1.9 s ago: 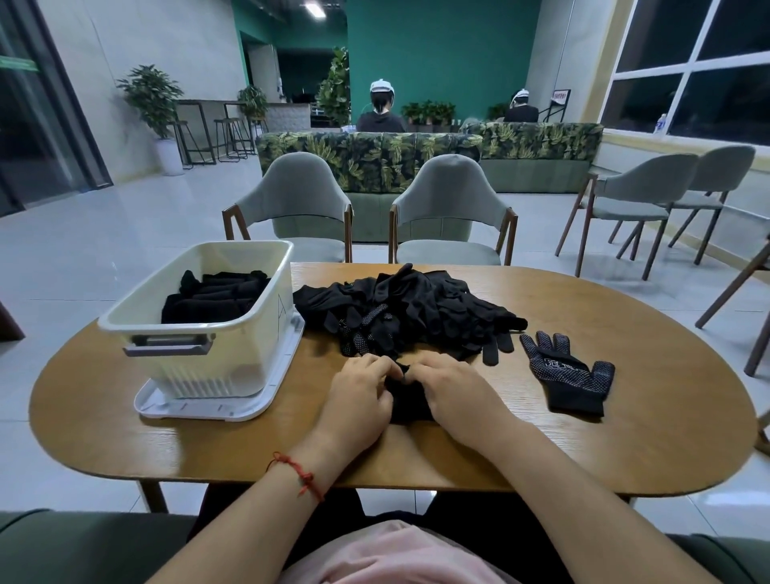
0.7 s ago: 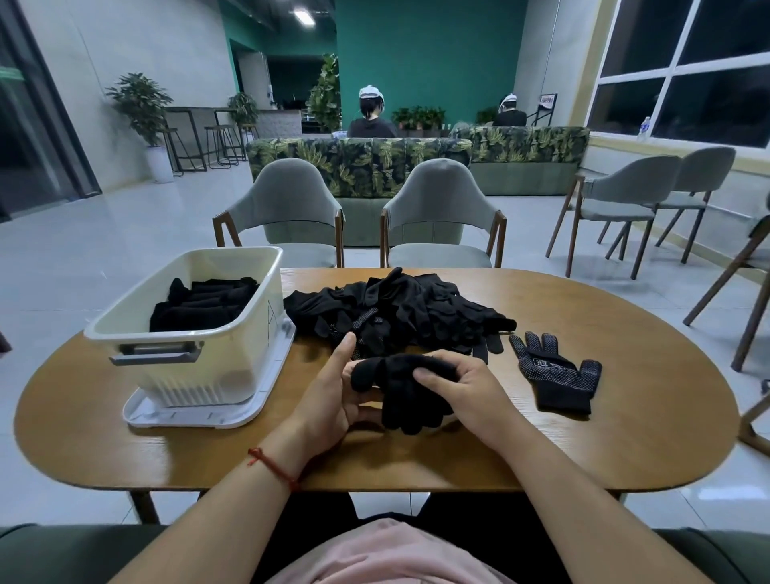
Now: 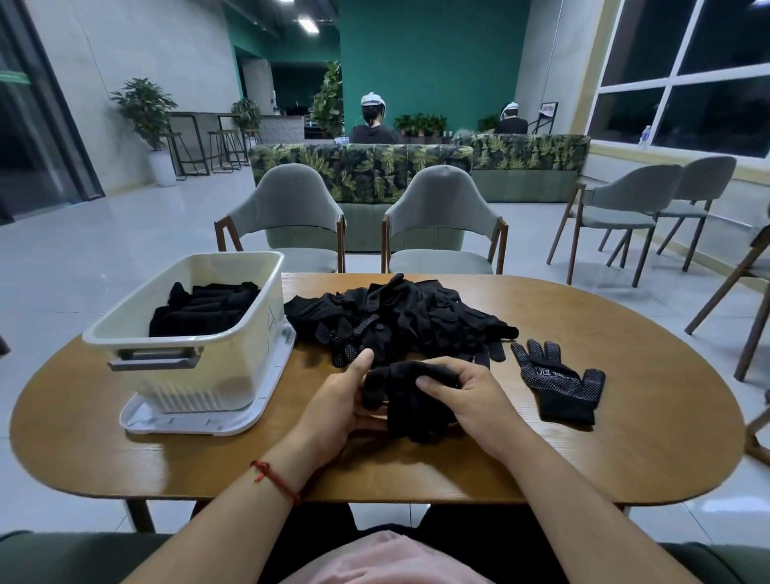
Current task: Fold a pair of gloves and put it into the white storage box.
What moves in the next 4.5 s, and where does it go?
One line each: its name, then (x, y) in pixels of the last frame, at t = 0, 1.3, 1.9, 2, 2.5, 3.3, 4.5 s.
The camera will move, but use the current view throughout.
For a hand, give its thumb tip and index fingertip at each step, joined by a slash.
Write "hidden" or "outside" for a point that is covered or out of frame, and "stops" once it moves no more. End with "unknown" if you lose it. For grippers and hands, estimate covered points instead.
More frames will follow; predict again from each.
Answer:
folded pair of black gloves: (410, 395) (410, 393) (372, 350) (351, 331) (185, 279) (175, 317) (185, 331)
left hand: (375, 356)/(407, 379) (395, 400)/(405, 377) (343, 350)/(347, 328) (312, 319)/(326, 321) (178, 275)/(177, 259) (160, 316)/(145, 325) (338, 317)/(335, 312)
right hand: (420, 379)/(413, 371) (433, 389)/(423, 374) (392, 348)/(396, 326) (370, 329)/(371, 304) (220, 281)/(220, 266) (208, 328)/(209, 316) (407, 323)/(400, 305)

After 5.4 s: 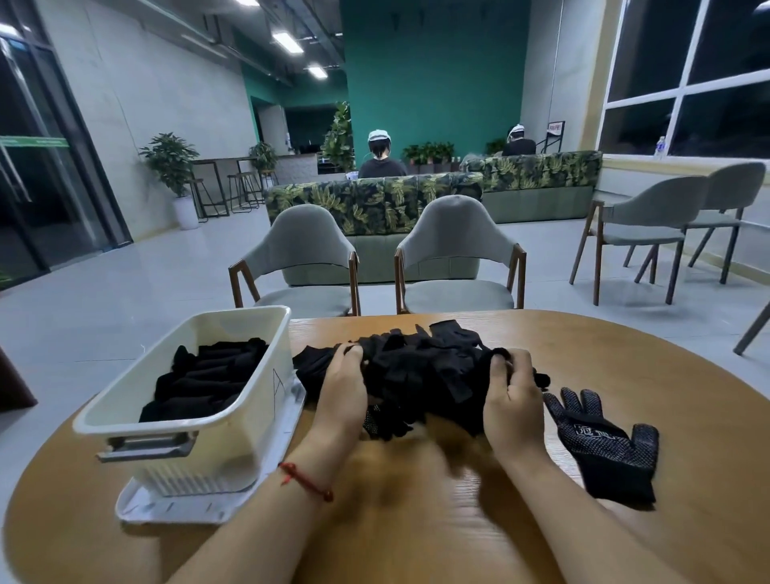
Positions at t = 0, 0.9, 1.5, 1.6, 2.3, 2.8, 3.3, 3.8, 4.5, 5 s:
black glove: (377, 397) (402, 476) (409, 482) (409, 481) (412, 485) (409, 486) (407, 485) (407, 486) (397, 487) (401, 493)
black glove: (478, 388) (468, 445) (463, 428) (462, 427) (474, 442) (480, 448) (478, 443) (487, 451) (495, 462) (454, 403)
left hand: (360, 351)/(378, 363) (402, 451)/(401, 449) (405, 412)/(412, 405) (404, 407)/(411, 400) (415, 460)/(422, 428) (452, 494)/(435, 435) (409, 469)/(397, 438) (406, 470)/(399, 438) (433, 466)/(417, 418) (446, 487)/(433, 432)
right hand: (500, 360)/(496, 370) (455, 407)/(484, 430) (467, 403)/(466, 392) (467, 401)/(467, 390) (497, 394)/(499, 423) (509, 402)/(527, 460) (499, 409)/(522, 466) (521, 405)/(514, 446) (456, 430)/(450, 420) (442, 348)/(438, 344)

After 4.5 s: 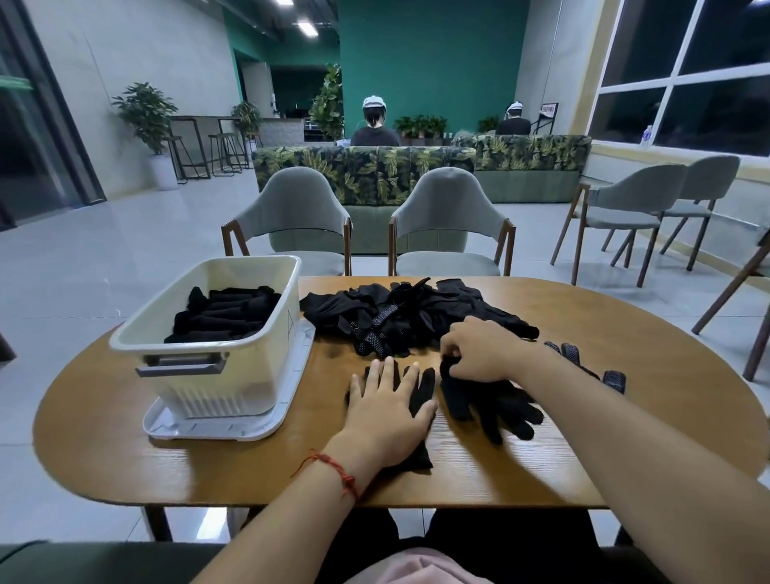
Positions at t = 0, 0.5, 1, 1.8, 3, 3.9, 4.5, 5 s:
black glove: (398, 417) (402, 421) (403, 419) (402, 438) (405, 423) (413, 423) (410, 425) (414, 417)
black glove: (485, 397) (455, 342) (405, 310) (395, 409) (406, 402) (413, 414) (410, 417) (416, 405)
left hand: (431, 398)/(416, 360) (443, 414)/(431, 372) (384, 409)/(386, 398) (399, 426)/(385, 393) (396, 423)/(381, 394) (414, 464)/(398, 446) (414, 465)/(398, 449) (439, 457)/(437, 422)
right hand: (452, 370)/(447, 363) (447, 294)/(443, 290) (415, 278)/(402, 265) (414, 412)/(399, 397) (409, 434)/(392, 417) (424, 404)/(403, 380) (396, 390)/(386, 364) (451, 405)/(432, 370)

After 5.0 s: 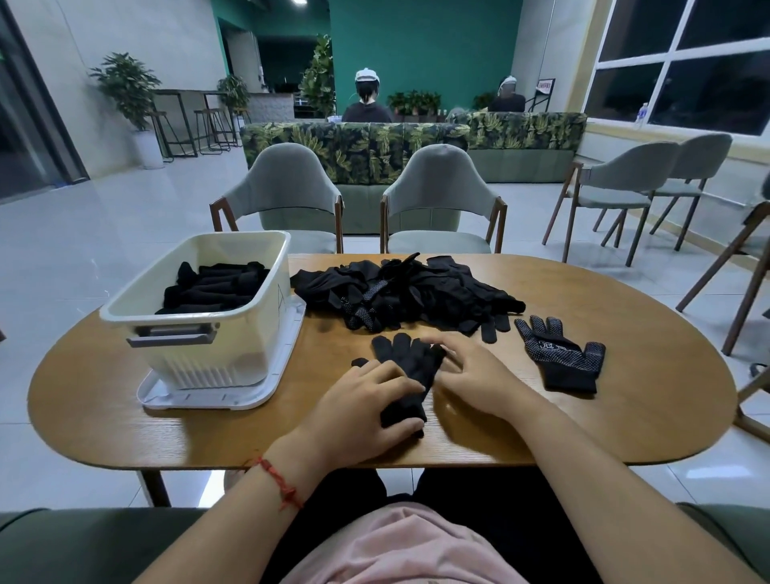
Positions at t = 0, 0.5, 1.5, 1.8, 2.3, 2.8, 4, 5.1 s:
left hand: (425, 421)/(425, 389) (421, 407)/(420, 406) (420, 420)/(426, 415) (380, 374)/(384, 373) (375, 368)/(368, 349) (373, 352)/(363, 349) (409, 391)/(402, 389) (378, 414)/(410, 381)
right hand: (439, 375)/(421, 342) (423, 381)/(421, 335) (394, 368)/(391, 340) (394, 364)/(393, 336) (396, 361)/(393, 337) (396, 361)/(391, 335) (398, 359)/(390, 333) (426, 392)/(422, 389)

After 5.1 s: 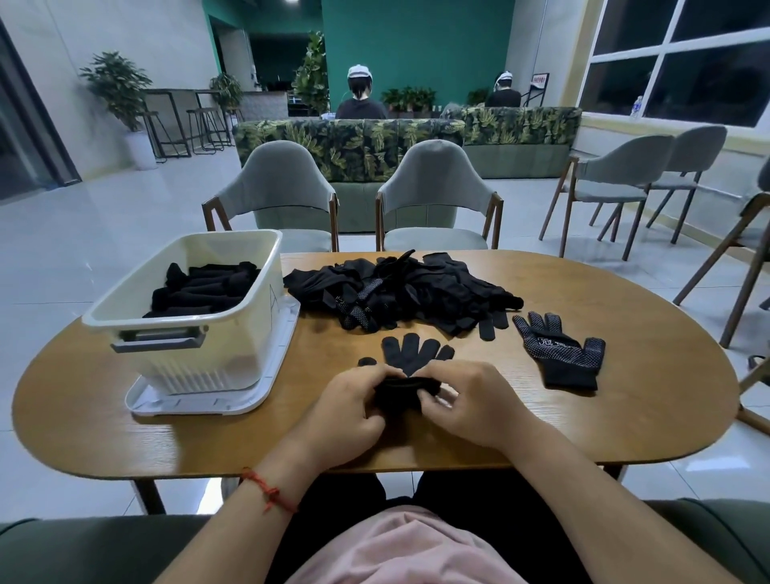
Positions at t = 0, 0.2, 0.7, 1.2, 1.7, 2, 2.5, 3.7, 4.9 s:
black glove: (404, 383) (408, 377) (405, 371) (412, 371) (406, 371) (414, 368) (416, 369) (414, 367) (331, 304)
black glove: (404, 380) (408, 375) (405, 369) (412, 369) (406, 369) (414, 366) (416, 367) (414, 364) (331, 301)
left hand: (373, 415)/(406, 381) (399, 396)/(406, 381) (396, 371)/(401, 369) (400, 366)/(395, 356) (408, 388)/(407, 377) (403, 359)/(405, 355) (378, 326)/(417, 354) (397, 367)/(411, 353) (312, 302)/(295, 304)
right hand: (422, 392)/(419, 388) (426, 374)/(425, 377) (420, 377)/(426, 377) (427, 372)/(423, 355) (413, 375)/(406, 368) (417, 374)/(417, 375) (424, 357)/(421, 355) (441, 365)/(427, 348) (343, 303)/(337, 276)

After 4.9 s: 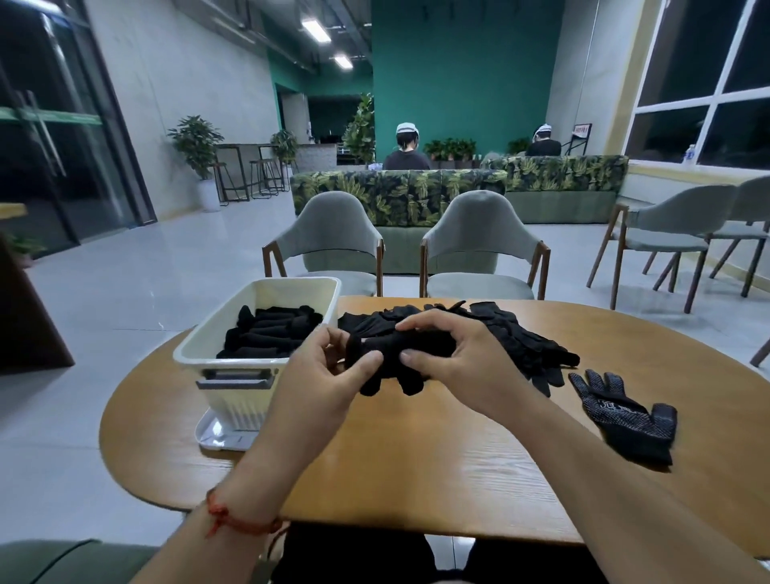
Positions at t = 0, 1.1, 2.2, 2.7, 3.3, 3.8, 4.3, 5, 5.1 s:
black glove: (395, 358) (245, 341) (233, 359) stops
black glove: (395, 355) (245, 339) (233, 359) stops
black glove: hidden hidden hidden (378, 337) (384, 334) (400, 324) (431, 405) (426, 426) (426, 428)
black glove: hidden hidden (498, 362) (509, 364) (516, 354) (516, 363) (512, 399) (515, 424) (531, 432)
left hand: (377, 355)/(360, 356) (227, 363)/(232, 359) (386, 303)/(383, 310) (383, 318)/(380, 325) (374, 323)/(376, 335) (380, 311)/(391, 321) (422, 399)/(418, 369) (465, 445)/(460, 402) (466, 450)/(459, 406)
right hand: (405, 356)/(400, 331) (270, 354)/(268, 354) (471, 313)/(458, 311) (506, 354)/(500, 343) (542, 349)/(526, 346) (539, 341)/(529, 332) (501, 384)/(500, 361) (488, 417)/(466, 394) (489, 420)/(478, 409)

